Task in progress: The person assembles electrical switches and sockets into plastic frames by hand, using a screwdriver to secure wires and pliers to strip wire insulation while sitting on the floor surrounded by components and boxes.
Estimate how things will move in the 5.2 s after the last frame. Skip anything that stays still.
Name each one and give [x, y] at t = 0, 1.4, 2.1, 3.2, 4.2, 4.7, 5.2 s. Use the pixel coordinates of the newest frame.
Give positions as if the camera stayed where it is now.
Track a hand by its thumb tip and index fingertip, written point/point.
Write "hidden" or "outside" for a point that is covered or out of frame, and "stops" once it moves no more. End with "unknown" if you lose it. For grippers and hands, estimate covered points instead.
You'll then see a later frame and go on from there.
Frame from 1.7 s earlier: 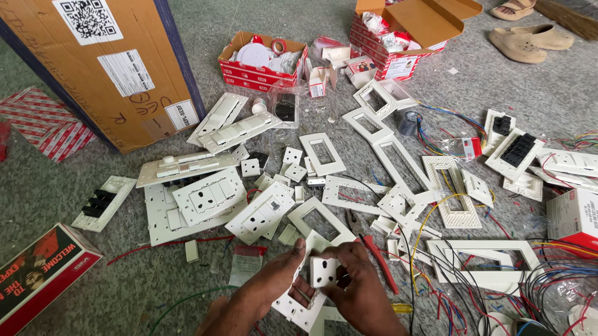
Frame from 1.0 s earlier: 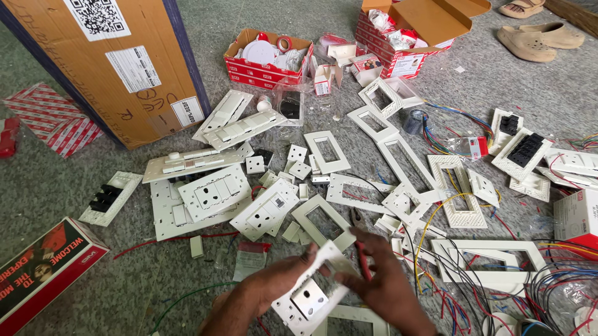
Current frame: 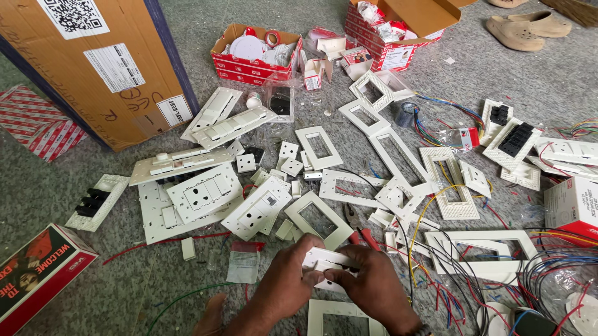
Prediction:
white switch mounting plate: [327, 268] [325, 255] [331, 266] [339, 272] stops
white socket module: [316, 270] hidden hidden [347, 276] stops
left hand: [322, 276]/[320, 250] [326, 271]/[310, 247] [326, 277]/[324, 252] [235, 293]/[220, 261] outside outside outside
right hand: [329, 275]/[335, 256] [336, 268]/[343, 258] [330, 266]/[332, 247] [379, 263]/[377, 258] [442, 298]/[439, 291] unknown

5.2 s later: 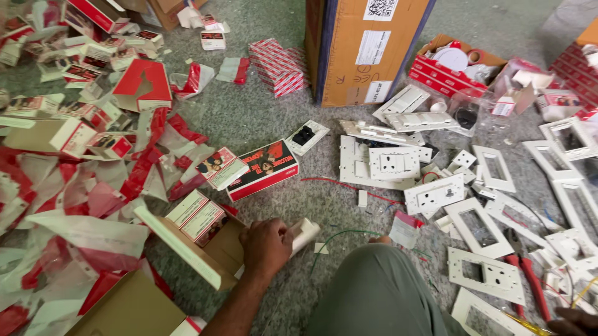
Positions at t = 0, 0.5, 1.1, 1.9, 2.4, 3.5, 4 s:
small red and white switch carton: hidden hidden outside outside [411, 324] [538, 281] [568, 283]
large red and white cardboard box with lid: [140, 315] outside outside outside outside hidden hidden
left hand: [290, 235]/[284, 232] outside outside/[202, 333] outside outside/[391, 300] [528, 309]/[545, 257] [543, 311]/[568, 253]
right hand: [561, 306]/[566, 302] [448, 269]/[451, 262] [374, 259]/[377, 251] [407, 276]/[409, 265] outside/[500, 314] [526, 290]/[516, 277] [521, 287]/[516, 270]

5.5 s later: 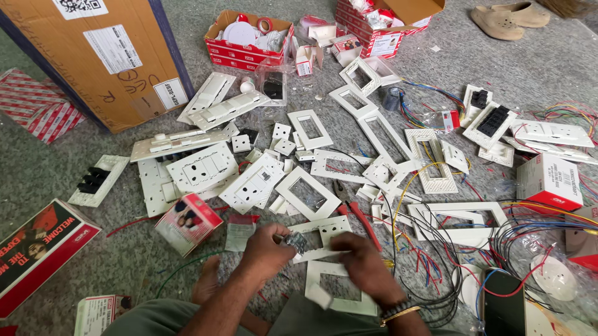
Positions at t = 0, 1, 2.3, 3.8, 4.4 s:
white rocker switch module: [294, 244] [298, 229] [333, 268] [313, 244] [321, 251]
yellow screwdriver: [388, 264] [332, 255] [364, 220] [440, 191] [352, 244]
left hand: [295, 250]/[288, 232] [300, 235]/[303, 221] [330, 282]/[343, 260] [320, 252]/[311, 234] [324, 261]/[323, 246]
right hand: [342, 257]/[333, 245] [336, 267]/[328, 253] [366, 229]/[359, 222] [428, 204]/[420, 200] [335, 257]/[337, 263]

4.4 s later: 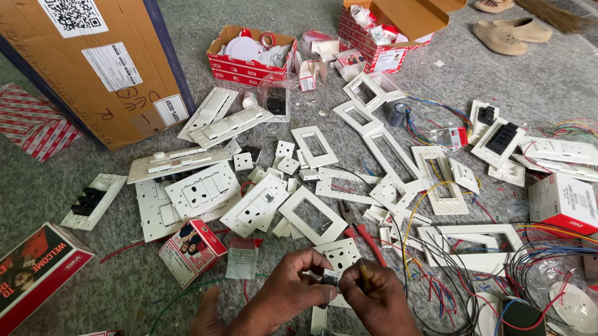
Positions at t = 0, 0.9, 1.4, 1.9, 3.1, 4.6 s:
white socket module: [343, 257] [343, 257] [343, 257] [343, 257] [340, 262] [326, 279]
white rocker switch module: [329, 280] [316, 269] [320, 263] [331, 270] [364, 245] [345, 252]
yellow screwdriver: [363, 272] [360, 265] [392, 258] [358, 263] [381, 242] [364, 254]
left hand: [333, 291]/[331, 273] [318, 260]/[314, 254] [319, 259]/[315, 247] [333, 277]/[327, 258] [328, 287]/[320, 244] [327, 261]/[336, 249]
right hand: [344, 285]/[346, 291] [352, 284]/[360, 290] [366, 273]/[367, 260] [341, 276]/[343, 290] [362, 255]/[364, 254] [347, 269]/[361, 261]

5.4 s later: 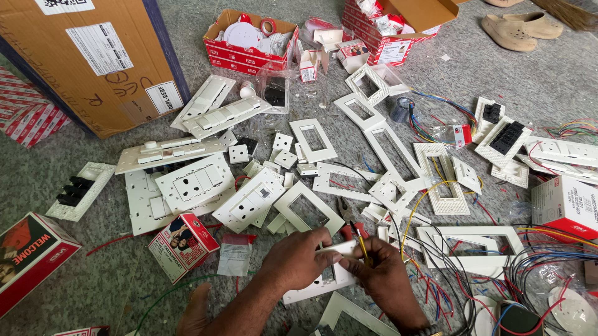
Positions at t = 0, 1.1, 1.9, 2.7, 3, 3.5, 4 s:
white switch mounting plate: [322, 273] [333, 246] [335, 260] [290, 258] [284, 265] [282, 274] [270, 265]
white socket module: hidden hidden hidden hidden hidden [270, 283] [259, 266]
white rocker switch module: [338, 249] [335, 244] [341, 252] hidden hidden [295, 265] hidden
white rocker switch module: [323, 331] [323, 331] hidden hidden hidden [334, 291] [332, 249]
yellow screwdriver: [363, 246] [370, 244] [368, 245] [312, 305] [315, 312] [347, 264] [364, 239]
left hand: [338, 258]/[326, 247] [337, 244]/[324, 230] [355, 273]/[341, 233] [305, 266]/[288, 232] [304, 260]/[292, 235] [298, 250]/[291, 252] [343, 275]/[349, 242]
right hand: [341, 261]/[347, 260] [350, 251]/[353, 250] [347, 262]/[346, 249] [323, 332]/[321, 315] [326, 329]/[323, 325] [337, 290]/[338, 281] [350, 260]/[344, 258]

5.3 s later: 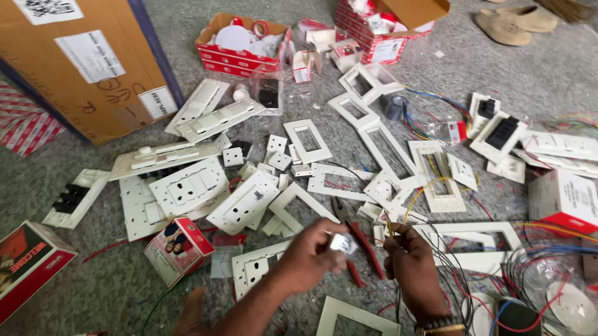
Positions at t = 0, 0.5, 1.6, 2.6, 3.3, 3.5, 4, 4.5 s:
white switch mounting plate: [264, 269] [264, 269] [264, 269] [270, 269] [304, 271] [302, 280] [294, 242] [308, 243]
white socket module: [256, 272] [256, 272] hidden [255, 275] [294, 279] [292, 284] [287, 252] [304, 253]
white rocker switch module: hidden hidden hidden [286, 262] [327, 261] [323, 270] [303, 224] [320, 222]
white rocker switch module: [342, 244] [314, 226] [333, 243] [279, 319] stops
yellow screwdriver: [391, 229] [331, 248] [366, 241] [355, 255] [353, 251] [348, 270] [356, 294] [356, 294]
left hand: [346, 258]/[351, 235] [320, 236]/[309, 217] [329, 253]/[332, 226] [259, 250]/[257, 242] [312, 262]/[313, 249] [314, 262]/[315, 252] [291, 220]/[288, 233] [305, 219]/[308, 226]
right hand: [390, 241]/[386, 233] [336, 260]/[330, 250] [348, 247]/[348, 261] [341, 266]/[344, 256] [344, 264]/[345, 266] [345, 275]/[343, 279] [381, 238]/[382, 236] [381, 234]/[391, 228]

